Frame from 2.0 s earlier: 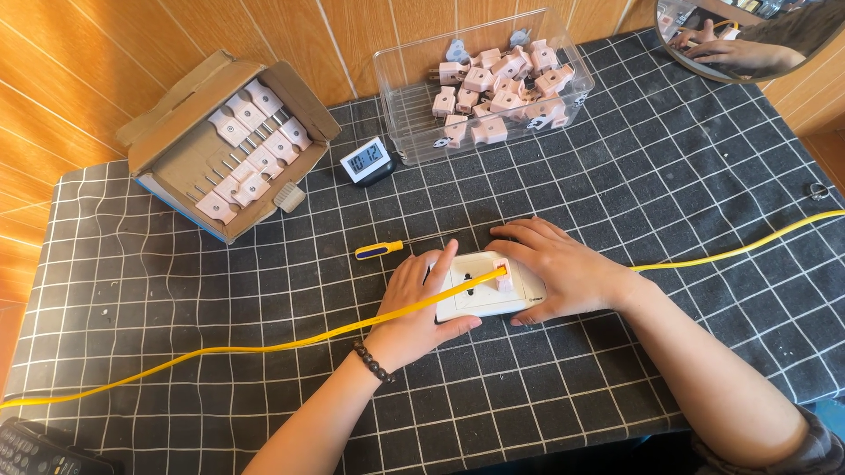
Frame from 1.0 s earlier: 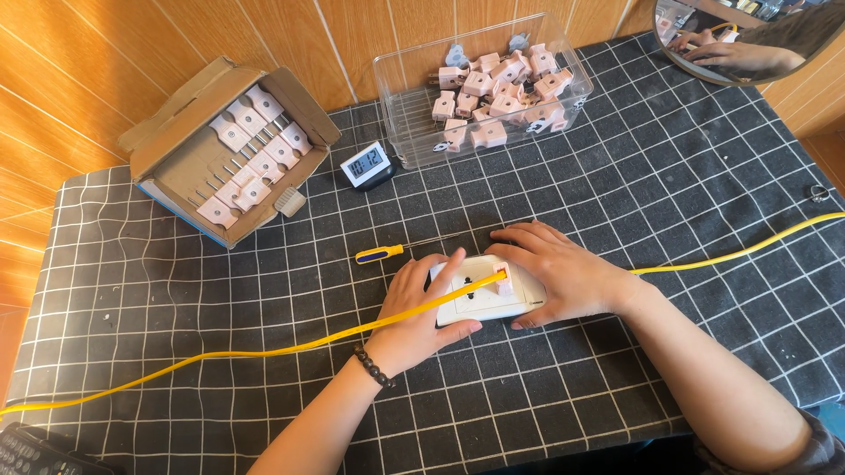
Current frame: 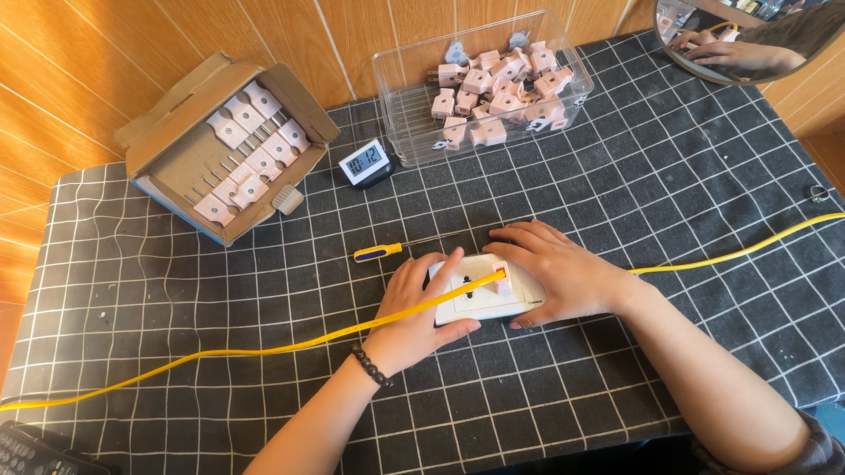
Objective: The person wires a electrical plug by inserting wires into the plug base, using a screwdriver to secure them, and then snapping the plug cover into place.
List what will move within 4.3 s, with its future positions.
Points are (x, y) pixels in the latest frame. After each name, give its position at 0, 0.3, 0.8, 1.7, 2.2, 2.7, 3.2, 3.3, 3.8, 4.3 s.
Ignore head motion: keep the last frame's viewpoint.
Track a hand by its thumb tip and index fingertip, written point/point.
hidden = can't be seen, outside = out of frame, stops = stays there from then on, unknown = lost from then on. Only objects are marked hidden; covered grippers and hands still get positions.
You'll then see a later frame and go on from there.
pink plug with yellow cable: (502, 277) (502, 277) (502, 277) (485, 306) (464, 283) stops
white power socket box: (490, 285) (490, 286) (490, 285) (472, 297) (482, 294) (482, 291) stops
left hand: (473, 325)/(460, 251) (473, 326)/(461, 252) (472, 324)/(457, 248) (495, 351)/(512, 318) (457, 308)/(479, 297) (468, 323)/(452, 293) (470, 327)/(455, 254) (470, 325)/(453, 250) stops
right hand: (511, 333)/(488, 250) (510, 333)/(488, 250) (510, 332)/(487, 249) (507, 333)/(476, 263) (499, 342)/(482, 260) (499, 340)/(484, 257) (501, 341)/(483, 254) (503, 341)/(482, 244) (504, 337)/(479, 250) (505, 334)/(477, 255)

